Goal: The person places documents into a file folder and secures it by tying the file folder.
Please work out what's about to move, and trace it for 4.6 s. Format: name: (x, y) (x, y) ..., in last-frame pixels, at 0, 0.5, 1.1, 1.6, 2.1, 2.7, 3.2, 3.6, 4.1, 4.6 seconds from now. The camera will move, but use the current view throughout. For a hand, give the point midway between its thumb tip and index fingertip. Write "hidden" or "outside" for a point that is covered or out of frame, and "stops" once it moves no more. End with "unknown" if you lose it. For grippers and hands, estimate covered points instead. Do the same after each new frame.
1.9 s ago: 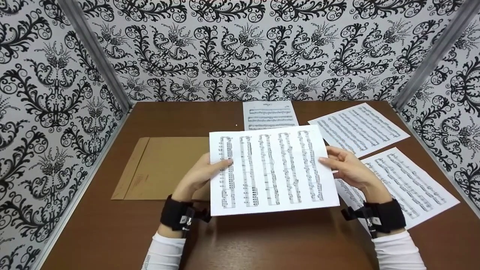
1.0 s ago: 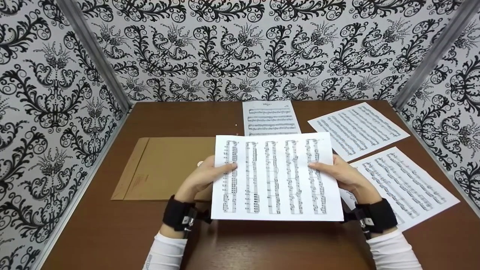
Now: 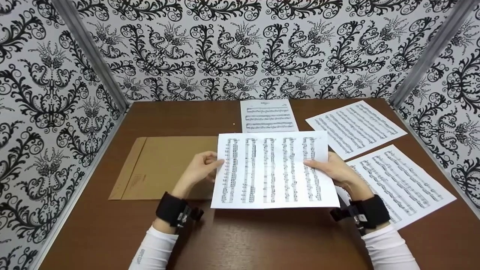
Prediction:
sheet music page without a title: (274, 170) (272, 161) (272, 159) (274, 160) (274, 159) (271, 158) (269, 159) stops
right hand: (304, 162) (300, 153) (300, 148) (302, 146) (299, 143) (295, 144) stops

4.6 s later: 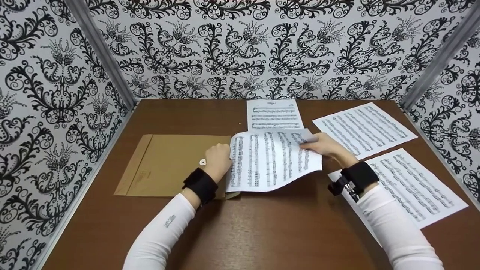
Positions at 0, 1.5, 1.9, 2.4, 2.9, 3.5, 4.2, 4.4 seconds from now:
sheet music page without a title: (271, 160) (269, 160) (265, 159) (260, 159) (252, 158) (243, 160) (237, 162) (235, 162)
right hand: (301, 148) (296, 149) (296, 151) (291, 151) (283, 150) (273, 152) (265, 154) (263, 154)

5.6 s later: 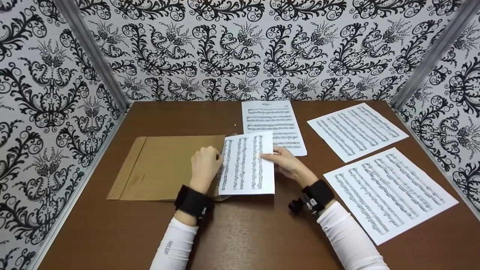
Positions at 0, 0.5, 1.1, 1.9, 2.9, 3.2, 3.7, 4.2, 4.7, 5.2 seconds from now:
right hand: (261, 155) (269, 158) (266, 159) (258, 160) (249, 160) (248, 159) (245, 156) (245, 159) stops

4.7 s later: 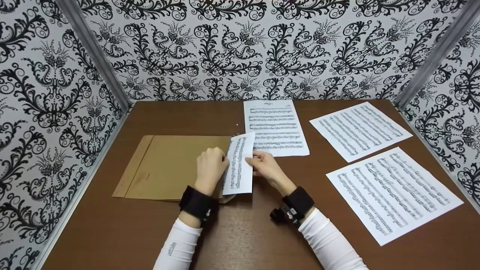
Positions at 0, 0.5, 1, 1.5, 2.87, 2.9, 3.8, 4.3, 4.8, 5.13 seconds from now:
right hand: (245, 160) (244, 161) (245, 164) (236, 164) (225, 165) (225, 165) (218, 165) (219, 165) (226, 162) (235, 161)

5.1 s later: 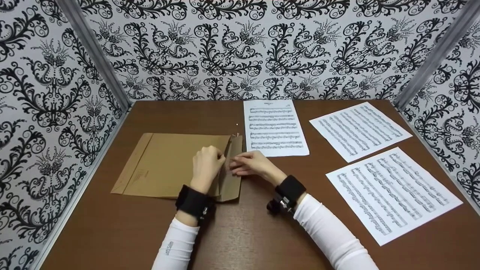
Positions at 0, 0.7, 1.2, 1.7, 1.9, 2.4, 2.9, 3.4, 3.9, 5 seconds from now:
sheet music page with a title: (274, 127) (274, 127) (274, 127) (274, 127) (274, 127) (274, 127) (274, 127) (277, 130) (280, 136) (283, 152)
left hand: (221, 161) (225, 166) (226, 165) (242, 158) (249, 162) (260, 162) (259, 165) (260, 169) (262, 177) (265, 200)
right hand: (235, 161) (249, 158) (268, 153) (288, 149) (295, 150) (302, 152) (298, 159) (299, 165) (301, 175) (307, 201)

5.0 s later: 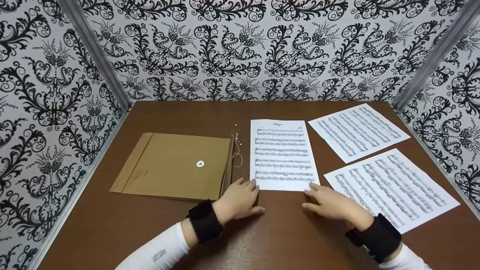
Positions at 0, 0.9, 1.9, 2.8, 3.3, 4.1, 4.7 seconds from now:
sheet music page with a title: (281, 152) (283, 166) (284, 171) (284, 171) (284, 171) (285, 169) (286, 167)
left hand: (263, 200) (261, 220) (264, 206) (263, 201) unknown
right hand: (305, 202) (311, 219) (312, 190) (313, 176) (317, 170) (303, 178) (306, 177)

